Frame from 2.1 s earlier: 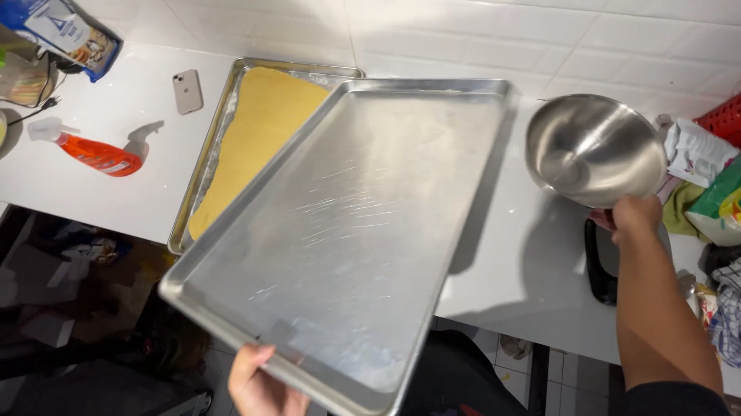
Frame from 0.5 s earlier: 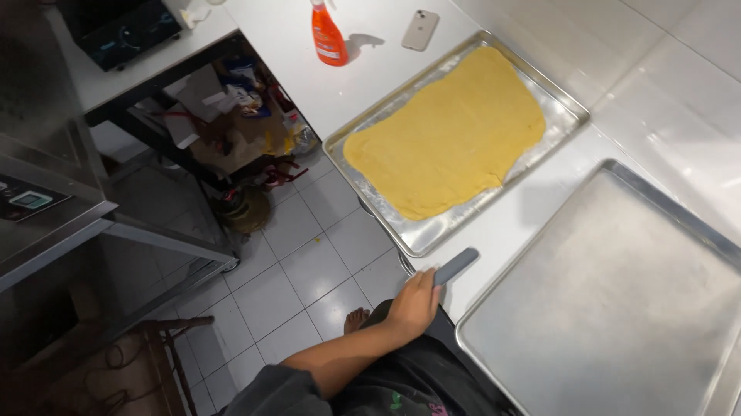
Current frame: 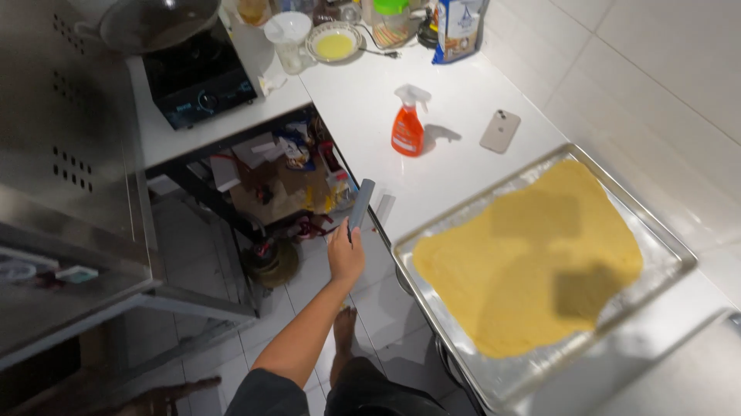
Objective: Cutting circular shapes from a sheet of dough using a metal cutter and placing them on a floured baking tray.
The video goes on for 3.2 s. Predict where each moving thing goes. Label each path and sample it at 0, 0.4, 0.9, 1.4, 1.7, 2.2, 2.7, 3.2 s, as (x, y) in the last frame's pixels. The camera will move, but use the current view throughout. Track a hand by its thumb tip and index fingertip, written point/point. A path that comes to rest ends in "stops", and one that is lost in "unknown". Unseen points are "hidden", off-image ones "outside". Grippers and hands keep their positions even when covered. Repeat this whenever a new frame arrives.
gray dough scraper: (360, 208) (374, 136) (378, 114) stops
blue and white flour bag: (460, 28) (460, 28) (460, 28) (453, 40) (462, 14) (440, 26) (432, 1) (432, 12)
left hand: (357, 228)/(348, 221) (364, 144)/(359, 136) (387, 83)/(379, 75) (443, 51)/(443, 36) (411, 20)/(439, 30) (423, 15)/outside outside outside

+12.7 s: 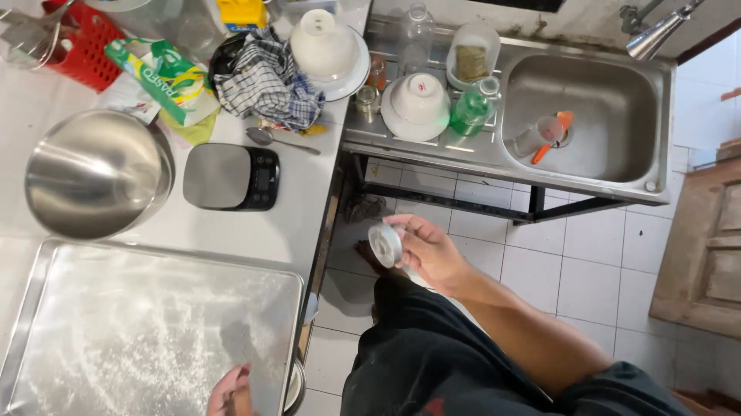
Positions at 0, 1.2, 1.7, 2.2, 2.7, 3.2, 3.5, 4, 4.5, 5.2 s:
round metal donut cutter: (387, 244) hidden hidden (241, 242) (265, 276) (270, 290) (216, 248) (205, 245) (215, 204) (216, 312)
green and yellow tissue pack: (162, 76) (162, 76) (162, 76) (162, 76) (162, 76) (162, 76) (162, 76) (188, 104) (188, 98) (188, 98)
right hand: (397, 234)/(383, 224) outside outside outside outside outside outside (209, 127)/(206, 132) (194, 125)/(171, 110) (231, 319)/(190, 300)

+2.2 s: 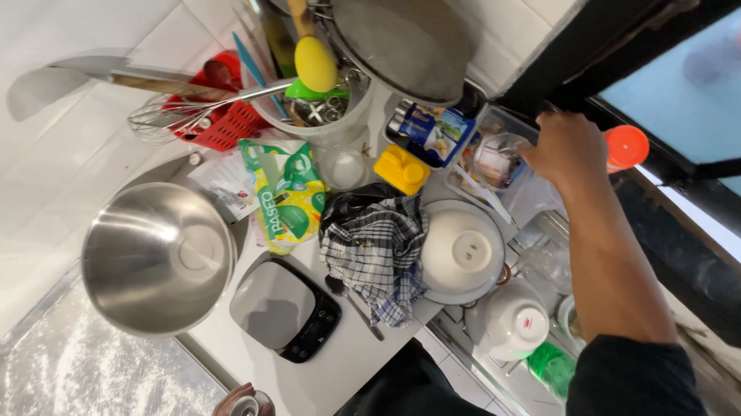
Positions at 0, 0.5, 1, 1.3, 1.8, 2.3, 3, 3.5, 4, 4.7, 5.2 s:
round metal donut cutter: (247, 407) outside outside outside outside outside outside outside outside outside outside
green and yellow tissue pack: (282, 193) (282, 193) (282, 193) (282, 193) (283, 211) (287, 202) (287, 202) (287, 202) hidden hidden hidden
left hand: (269, 402)/(249, 389) (274, 405)/(258, 399) outside/(242, 413) outside/(224, 410) outside outside outside outside outside outside outside
right hand: (520, 147)/(539, 126) (392, 136)/(367, 117) (355, 126)/(355, 121) (360, 113)/(348, 107) (288, 258)/(283, 261) (262, 389)/(249, 352) outside outside outside outside outside

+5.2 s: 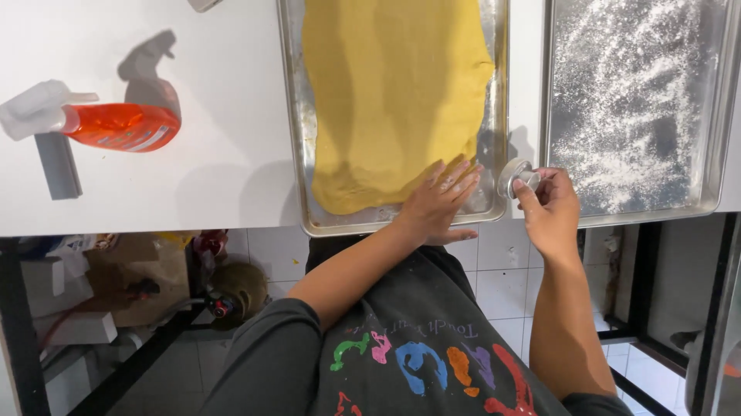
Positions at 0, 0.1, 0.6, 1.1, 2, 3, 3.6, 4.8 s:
round metal donut cutter: (519, 180) (525, 185) (495, 162) (451, 173) (446, 171) (442, 170) (449, 173) (524, 121)
left hand: (479, 236)/(480, 178) (481, 226)/(480, 169) (469, 253)/(491, 219) (382, 206)/(377, 202) (360, 230)/(337, 216) (359, 236)/(335, 223) (358, 235)/(335, 221) (472, 168)/(463, 172)
right hand: (522, 184)/(531, 179) (527, 187)/(536, 182) (493, 164)/(508, 153) (446, 184)/(455, 165) (442, 166)/(454, 165) (445, 165)/(450, 167) (445, 174)/(461, 168) (554, 116)/(547, 110)

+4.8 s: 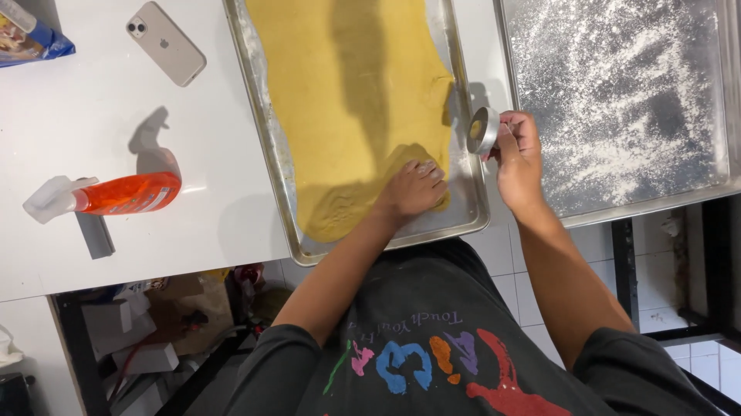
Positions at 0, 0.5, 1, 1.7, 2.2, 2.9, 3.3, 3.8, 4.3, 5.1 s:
round metal donut cutter: (484, 132) (504, 163) (457, 191) (462, 188) (462, 188) (462, 188) (457, 189) (454, 188) (477, 210) (529, 218)
yellow dough ring: hidden (422, 201) (418, 222) (563, 190) (552, 183) (567, 172) stops
small yellow dough disc: (476, 129) (503, 164) (484, 175) (461, 189) stops
left hand: (445, 183)/(438, 188) (424, 217)/(426, 212) (418, 239)/(422, 227) (576, 187)/(575, 166) (554, 168)/(545, 153) (572, 153)/(573, 142) (392, 199)/(393, 193) (381, 203)/(379, 196) (445, 225)/(452, 209) (442, 235)/(440, 231)
right hand: (504, 125)/(497, 121) (520, 156)/(514, 154) (447, 194)/(475, 178) (608, 193)/(599, 173) (605, 174)/(601, 156) (615, 162)/(620, 143) (473, 208)/(468, 176) (443, 201)/(450, 191) (492, 199)/(473, 194) (553, 212)/(540, 218)

